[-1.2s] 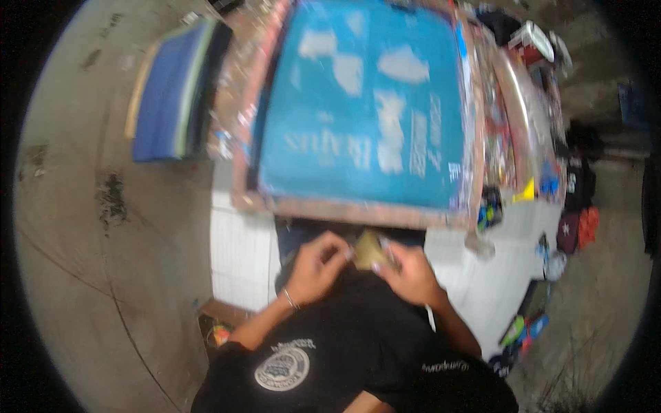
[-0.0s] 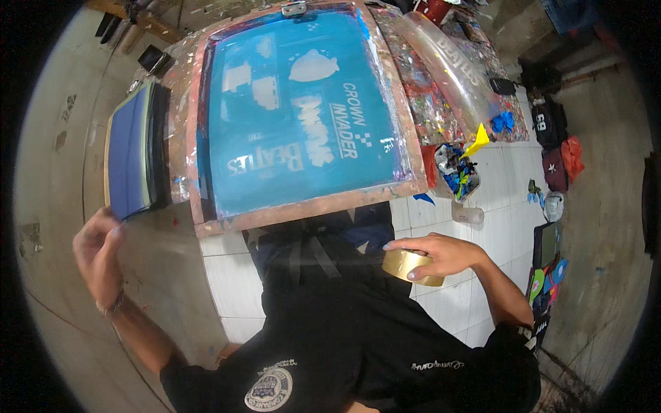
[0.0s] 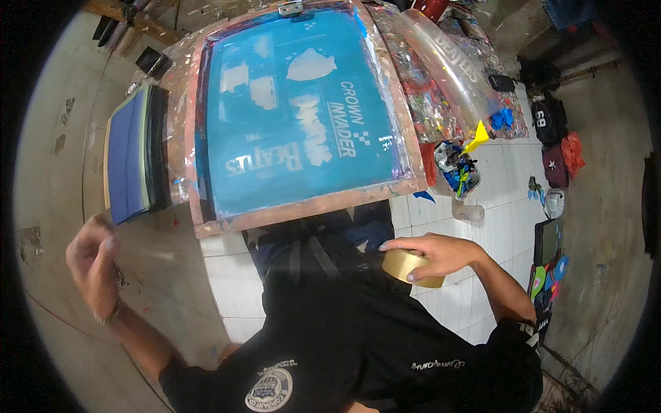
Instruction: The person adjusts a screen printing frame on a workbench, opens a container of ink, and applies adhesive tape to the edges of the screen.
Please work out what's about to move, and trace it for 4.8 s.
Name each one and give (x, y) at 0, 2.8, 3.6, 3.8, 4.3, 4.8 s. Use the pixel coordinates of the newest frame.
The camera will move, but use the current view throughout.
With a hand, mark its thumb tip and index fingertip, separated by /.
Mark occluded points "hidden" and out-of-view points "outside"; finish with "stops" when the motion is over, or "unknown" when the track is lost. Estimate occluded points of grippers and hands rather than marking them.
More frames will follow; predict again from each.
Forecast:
roll of yellowish clear packing tape: (411, 267) (527, 110) (515, 109) stops
strip of clear adhesive tape: (253, 256) hidden (65, 341) (52, 322) (137, 264) (286, 190)
right hand: (412, 279)/(389, 257) (522, 103)/(523, 91) (542, 145)/(554, 128) (524, 237)/(539, 207) (542, 245)/(535, 236) (429, 245)/(431, 220)

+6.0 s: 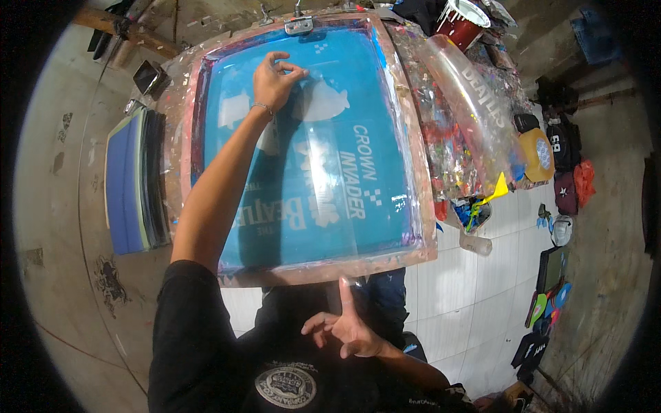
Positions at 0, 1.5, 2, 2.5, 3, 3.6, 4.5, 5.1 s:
strip of clear adhesive tape: (325, 176) (328, 183) stops
left hand: (304, 72)/(287, 58) (311, 80)/(295, 65) (311, 80)/(299, 65) (319, 108)/(295, 67) (327, 129)/(304, 80) (333, 145)/(313, 93) (335, 146)/(313, 94) (327, 124)/(306, 82)
right hand: (347, 353)/(341, 277) (347, 359)/(338, 281) (349, 357)/(338, 281) (349, 356)/(338, 281) (349, 355)/(338, 280) (349, 356)/(339, 279) (355, 279)/(344, 284) (368, 284)/(355, 293)

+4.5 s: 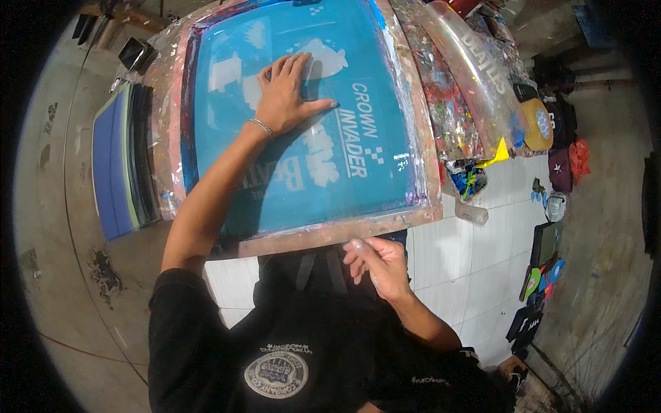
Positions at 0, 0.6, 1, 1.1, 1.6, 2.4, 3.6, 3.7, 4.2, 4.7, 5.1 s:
left hand: (332, 106)/(309, 55) (323, 86)/(301, 44) (321, 83)/(299, 41) (319, 79)/(296, 40) (317, 70)/(293, 37) (313, 63)/(287, 29) unknown
right hand: (357, 243)/(345, 249) (374, 246)/(359, 257) (366, 251)/(353, 259) (364, 250)/(352, 259) (368, 249)/(357, 259) (360, 246)/(351, 257) stops

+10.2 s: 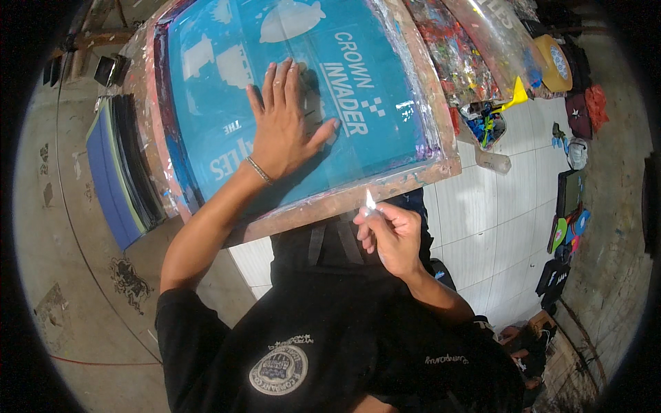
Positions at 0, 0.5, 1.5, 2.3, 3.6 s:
left hand: (336, 123)/(297, 65) (347, 140)/(304, 72) (336, 124)/(300, 63) (337, 123)/(301, 64) (329, 101)/(284, 50)
right hand: (364, 210)/(358, 224) (365, 211)/(357, 222) (370, 213)/(357, 215) (368, 207)/(358, 216) (382, 195)/(375, 209)

